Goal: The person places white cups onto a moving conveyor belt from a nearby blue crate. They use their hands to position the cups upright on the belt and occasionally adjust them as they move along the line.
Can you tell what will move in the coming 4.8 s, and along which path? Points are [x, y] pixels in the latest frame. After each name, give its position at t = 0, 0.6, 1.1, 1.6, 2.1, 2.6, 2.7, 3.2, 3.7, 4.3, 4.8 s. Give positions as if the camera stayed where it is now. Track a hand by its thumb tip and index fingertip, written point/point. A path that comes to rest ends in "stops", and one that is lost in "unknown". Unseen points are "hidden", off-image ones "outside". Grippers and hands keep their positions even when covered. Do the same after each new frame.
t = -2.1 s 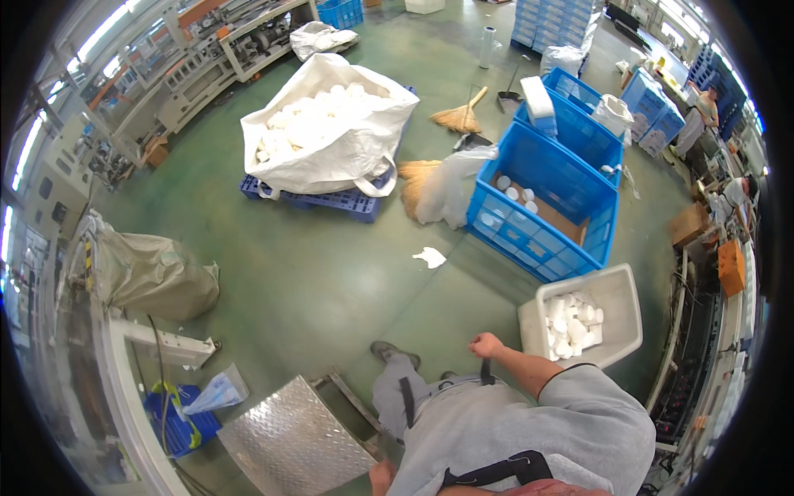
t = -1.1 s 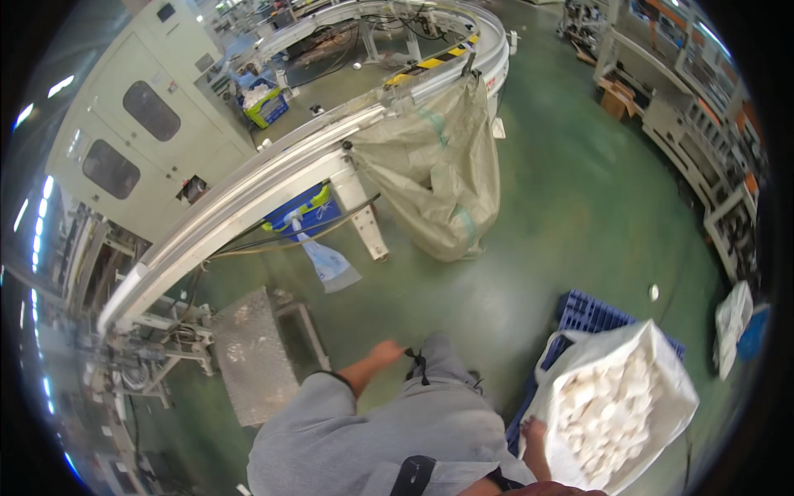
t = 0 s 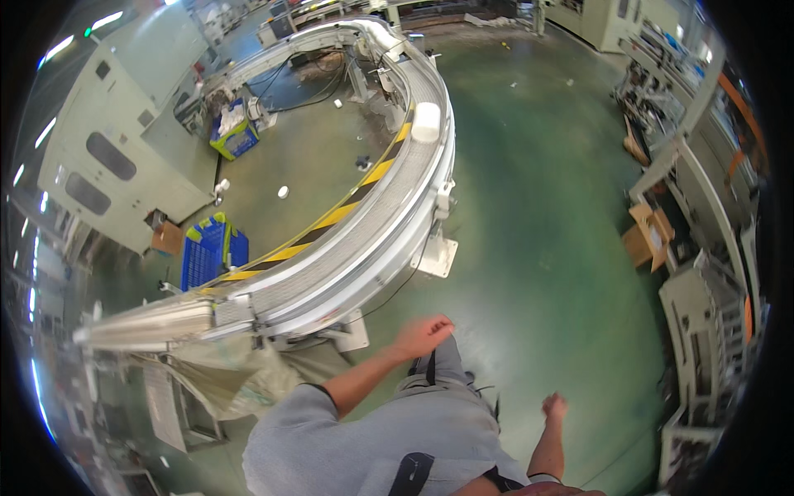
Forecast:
short white paper roll: hidden [389, 55] [389, 55] [390, 60] [390, 59] [402, 27] [412, 29] [421, 16] [386, 9] [346, 12] [297, 21]
left hand: [448, 327]/[446, 326] [463, 77]/[460, 79] [397, 27]/[396, 33] [393, 66]/[384, 62] [398, 62]/[389, 63] [410, 27]/[396, 31] [418, 27]/[407, 32] [425, 14]/[417, 17] [390, 6]/[382, 6] [347, 9]/[342, 10] [299, 18]/[294, 21]
right hand: [556, 392]/[551, 395] [556, 277]/[557, 283] [567, 135]/[568, 138] [501, 87]/[502, 89] [471, 79]/[471, 79] [426, 46]/[427, 49] [425, 43]/[425, 47] [421, 15]/[416, 20] [385, 9]/[384, 14] [348, 14]/[347, 17] [296, 22]/[297, 25]

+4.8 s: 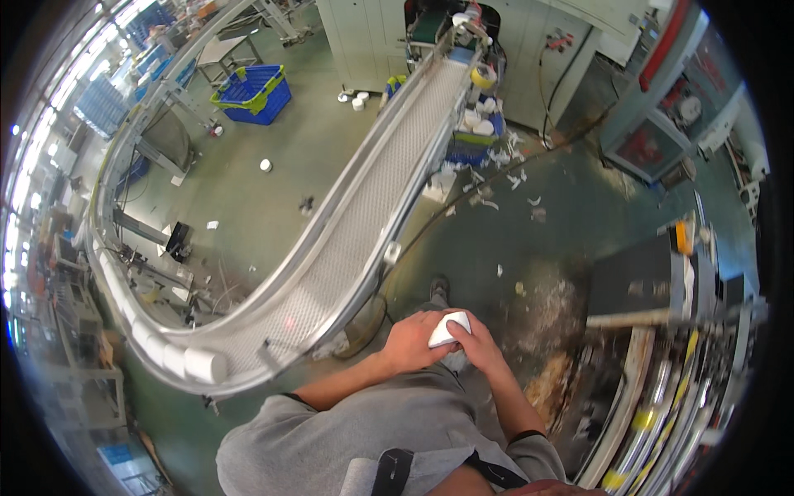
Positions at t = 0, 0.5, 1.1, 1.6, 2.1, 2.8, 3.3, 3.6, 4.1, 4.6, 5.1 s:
short white paper roll: [449, 329] [512, 146] [532, 54] hidden hidden hidden hidden hidden hidden hidden hidden
white paper roll: hidden hidden [455, 40] [433, 77] [406, 97] [406, 97] hidden hidden hidden hidden hidden
white paper roll: hidden hidden hidden hidden [462, 35] [457, 38] [414, 101] [387, 116] hidden hidden hidden
left hand: [454, 345]/[454, 314] [471, 132]/[459, 123] [456, 57]/[437, 49] [445, 84]/[426, 72] [460, 56]/[447, 45] [452, 63]/[449, 53] [443, 93]/[417, 88] [456, 95]/[441, 99] [435, 87]/[432, 89] [460, 69]/[459, 76] [473, 9]/[483, 24]
right hand: [451, 324]/[446, 317] [529, 133]/[513, 140] [507, 52]/[506, 62] [488, 31]/[482, 39] [484, 40]/[480, 51] [486, 39]/[484, 49] [468, 23]/[465, 25] [474, 63]/[473, 63] [472, 70]/[472, 69] stops

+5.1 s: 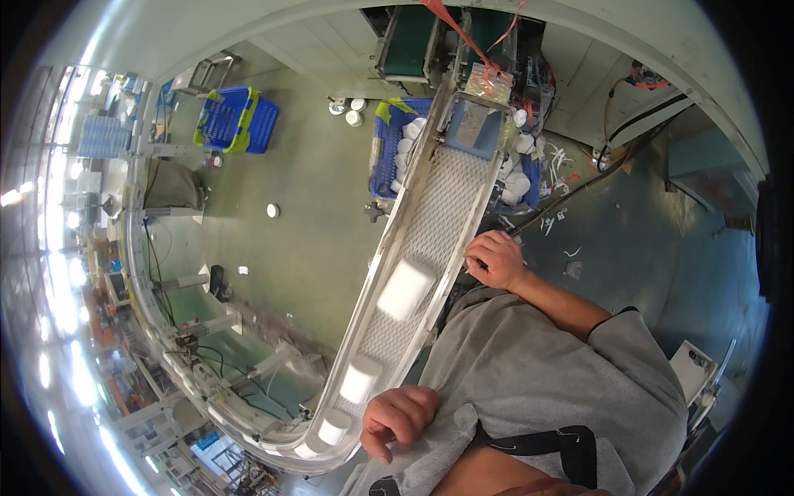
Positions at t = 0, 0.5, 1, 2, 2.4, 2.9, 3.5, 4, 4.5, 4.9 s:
left hand: [390, 461]/[423, 438] [430, 440]/[438, 427] [453, 444]/[455, 425] [538, 456]/[535, 438] [571, 439]/[569, 418] [566, 451]/[572, 429] [545, 433]/[551, 413] [526, 390]/[528, 381] [526, 357]/[526, 356] [526, 345]/[525, 348]
right hand: [471, 259]/[472, 257] [467, 265]/[470, 261] [460, 260]/[467, 260] [475, 239]/[474, 231] [468, 234]/[467, 221] [470, 248]/[469, 241] [469, 259]/[468, 252] stops

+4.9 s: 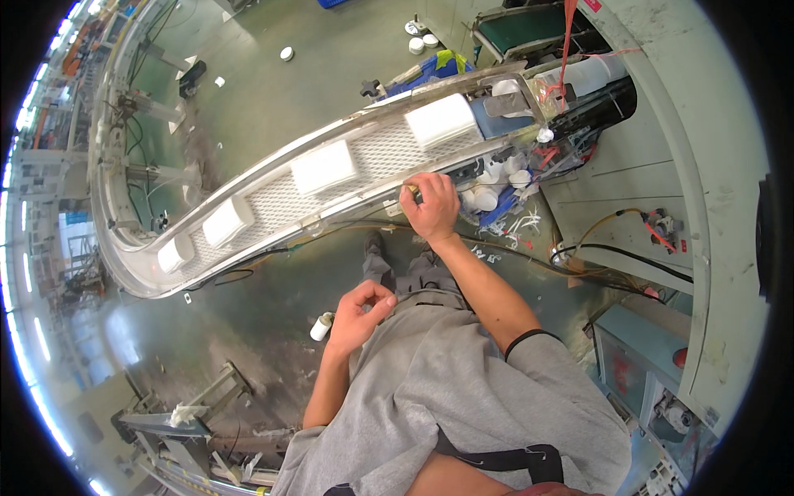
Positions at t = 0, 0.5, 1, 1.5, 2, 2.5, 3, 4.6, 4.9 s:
left hand: [392, 300]/[389, 304] [399, 303]/[390, 301] [399, 307]/[391, 304] [375, 310]/[366, 304] [349, 341]/[341, 336] [353, 336]/[349, 336] [520, 422]/[514, 411] [584, 483]/[584, 467] [598, 485]/[601, 461]

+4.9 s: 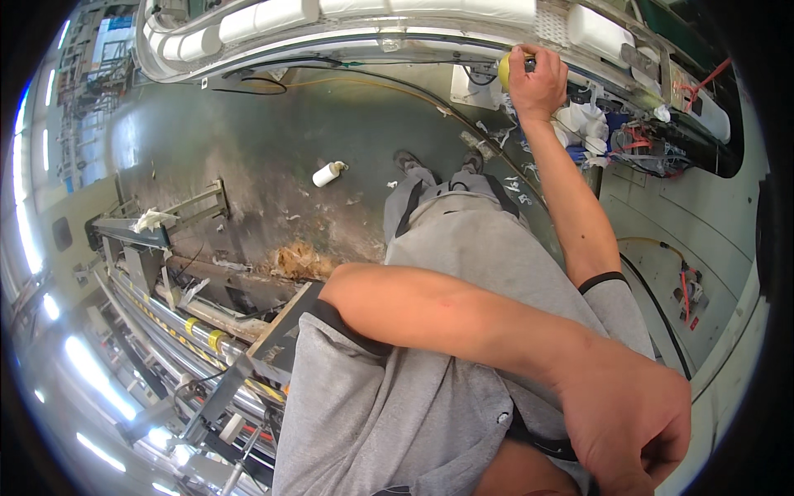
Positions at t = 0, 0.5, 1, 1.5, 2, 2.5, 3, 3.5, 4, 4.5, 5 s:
white paper roll with stained end: [326, 174] [326, 174] [326, 174] [326, 174] [326, 174] [326, 174] [325, 173] [373, 165] hidden hidden hidden
left hand: outside/[617, 481] [632, 423]/[632, 389] [593, 265]/[563, 274] [484, 182]/[485, 208] [437, 188]/[429, 198] [362, 212]/[365, 221] [323, 166]/[330, 182] [385, 174]/[382, 176] [562, 144]/[554, 133] [418, 173]/[415, 180] [347, 28]/[342, 25]

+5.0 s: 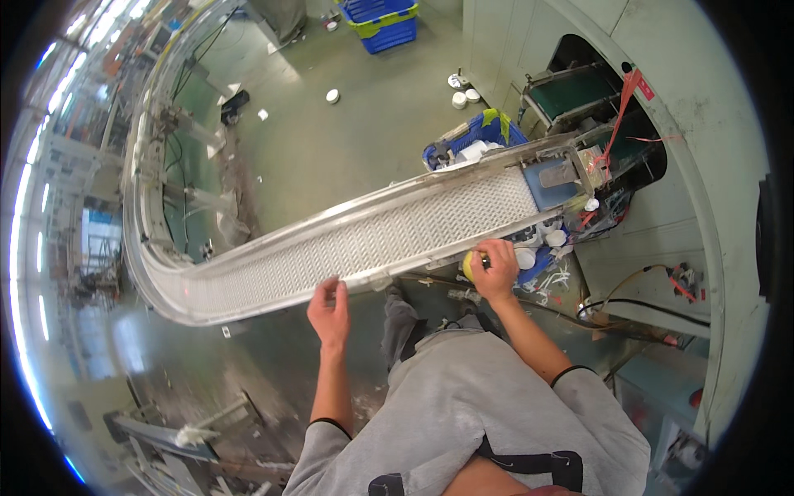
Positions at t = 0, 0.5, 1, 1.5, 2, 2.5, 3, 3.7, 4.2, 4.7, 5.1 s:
left hand: [343, 286]/[337, 282] [325, 230]/[314, 223] [325, 228]/[319, 223] [327, 228]/[320, 223] [327, 228]/[320, 222] [325, 230]/[321, 223] [321, 232]/[322, 225] [314, 235]/[320, 225] [317, 232]/[322, 223] [320, 229]/[322, 219] [319, 229]/[315, 221]
right hand: [476, 254]/[481, 251] [529, 282]/[520, 267] [476, 272]/[490, 270] [479, 265]/[485, 264] [484, 260]/[490, 258] [490, 268]/[498, 266] [500, 261]/[509, 261] [482, 271]/[491, 271] [484, 265]/[495, 267] stops

